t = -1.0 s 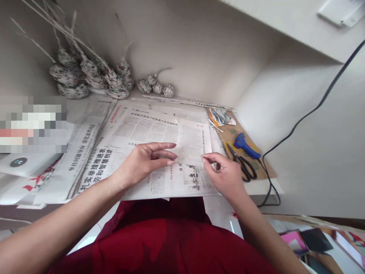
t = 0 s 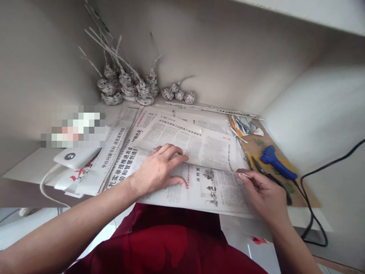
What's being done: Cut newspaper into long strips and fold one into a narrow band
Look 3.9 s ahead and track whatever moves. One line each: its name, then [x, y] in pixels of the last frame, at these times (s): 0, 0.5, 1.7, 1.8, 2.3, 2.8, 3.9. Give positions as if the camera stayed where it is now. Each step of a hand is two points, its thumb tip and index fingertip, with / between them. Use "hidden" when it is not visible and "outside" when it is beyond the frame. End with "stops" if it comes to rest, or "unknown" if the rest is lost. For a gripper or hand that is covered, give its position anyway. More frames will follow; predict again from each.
newspaper sheet with a folded edge: [191, 148] [190, 145] [187, 154] [186, 153] [185, 154] [184, 153] [186, 156]
left hand: [187, 179]/[186, 159] [165, 142]/[170, 147] [154, 158]/[148, 157] [153, 156]/[146, 153] [152, 157]/[143, 153] [151, 156]/[144, 150] [142, 154]/[137, 146]
right hand: [241, 176]/[239, 175] [236, 171]/[234, 172] [229, 181]/[230, 186] [229, 180]/[232, 188] [224, 176]/[234, 188] [223, 175]/[232, 184] [223, 182]/[229, 187]

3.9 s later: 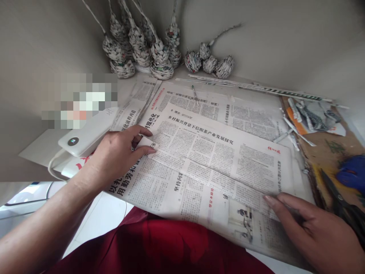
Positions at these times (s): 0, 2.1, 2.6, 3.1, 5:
left hand: [154, 147]/[150, 134] [152, 146]/[140, 140] [151, 147]/[140, 146] [152, 147]/[140, 146] [152, 145]/[144, 144]

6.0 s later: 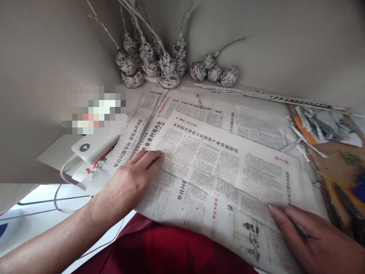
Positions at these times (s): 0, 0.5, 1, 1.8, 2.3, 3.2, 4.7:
newspaper sheet with a folded edge: [217, 161] [216, 165] [217, 168] [213, 163] [208, 162] [211, 165] [213, 169]
left hand: [152, 168]/[166, 160] [180, 223]/[184, 169] [194, 223]/[196, 169] [215, 251]/[220, 185] [208, 254]/[235, 195] [214, 245]/[233, 195] [175, 211]/[184, 169]

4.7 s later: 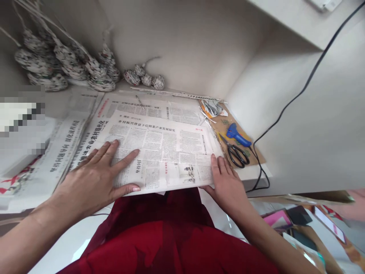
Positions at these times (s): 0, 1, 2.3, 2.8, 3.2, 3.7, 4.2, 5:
newspaper sheet with a folded edge: [160, 145] [159, 142] [159, 139] [159, 140] [158, 139] [162, 140] [163, 143] [168, 144]
left hand: [136, 183]/[136, 150] [174, 200]/[168, 156] [144, 170]/[145, 146] [130, 163]/[130, 147] [165, 173]/[167, 160] [174, 174]/[174, 162] [179, 177]/[178, 167] [187, 178]/[181, 163]
right hand: [203, 181]/[213, 157] [161, 195]/[169, 157] [189, 179]/[196, 155] [208, 168]/[207, 157] [209, 168]/[203, 161] [209, 169]/[207, 163] [205, 169]/[211, 177] [197, 185]/[194, 194]

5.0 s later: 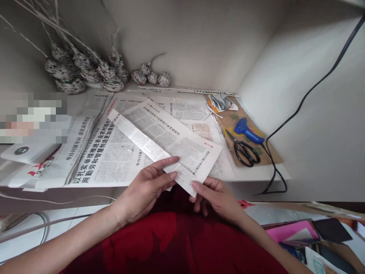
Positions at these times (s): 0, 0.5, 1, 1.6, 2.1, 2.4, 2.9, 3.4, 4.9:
newspaper sheet with a folded edge: [164, 139] [159, 133] [154, 134] [153, 134] [154, 135] [154, 135] [155, 136] [159, 138] [163, 140]
black scissors: [242, 150] [242, 150] [239, 152] [218, 207] [202, 194] [202, 192] [203, 192] [198, 190] [198, 188]
left hand: [180, 173]/[179, 159] [181, 171]/[175, 153] [177, 171]/[171, 152] [177, 171]/[172, 152] [177, 171]/[173, 153] [177, 170]/[173, 152] [176, 170]/[173, 152] [178, 173]/[175, 155] [174, 164]/[169, 144]
right hand: [192, 181]/[191, 191] [238, 161]/[237, 159] [244, 159]/[247, 156] [217, 216]/[222, 219] [193, 196]/[205, 207] [193, 199]/[207, 206] [194, 195]/[204, 205] [189, 192]/[203, 205] [185, 190]/[200, 201]

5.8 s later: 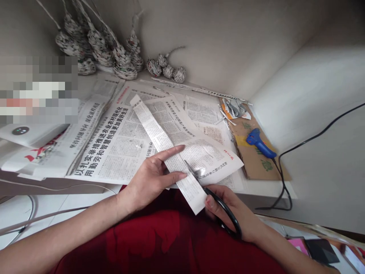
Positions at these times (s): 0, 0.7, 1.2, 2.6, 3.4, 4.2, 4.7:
newspaper sheet with a folded edge: [181, 145] [180, 142] [183, 149] [183, 150] [189, 154] [188, 154] [190, 152]
black scissors: [212, 197] [221, 207] [214, 194] [208, 199] [209, 197] [210, 190] [208, 185]
left hand: [189, 176]/[184, 147] [183, 161]/[178, 137] [184, 167]/[179, 142] [186, 171]/[178, 144] [186, 170]/[180, 145] [185, 163]/[179, 139] [188, 171]/[182, 143]
right hand: [204, 197]/[205, 211] [216, 202]/[211, 219] [206, 190]/[209, 212] [194, 204]/[197, 211] [194, 204]/[200, 205] [197, 195]/[204, 204] [198, 181]/[196, 195]

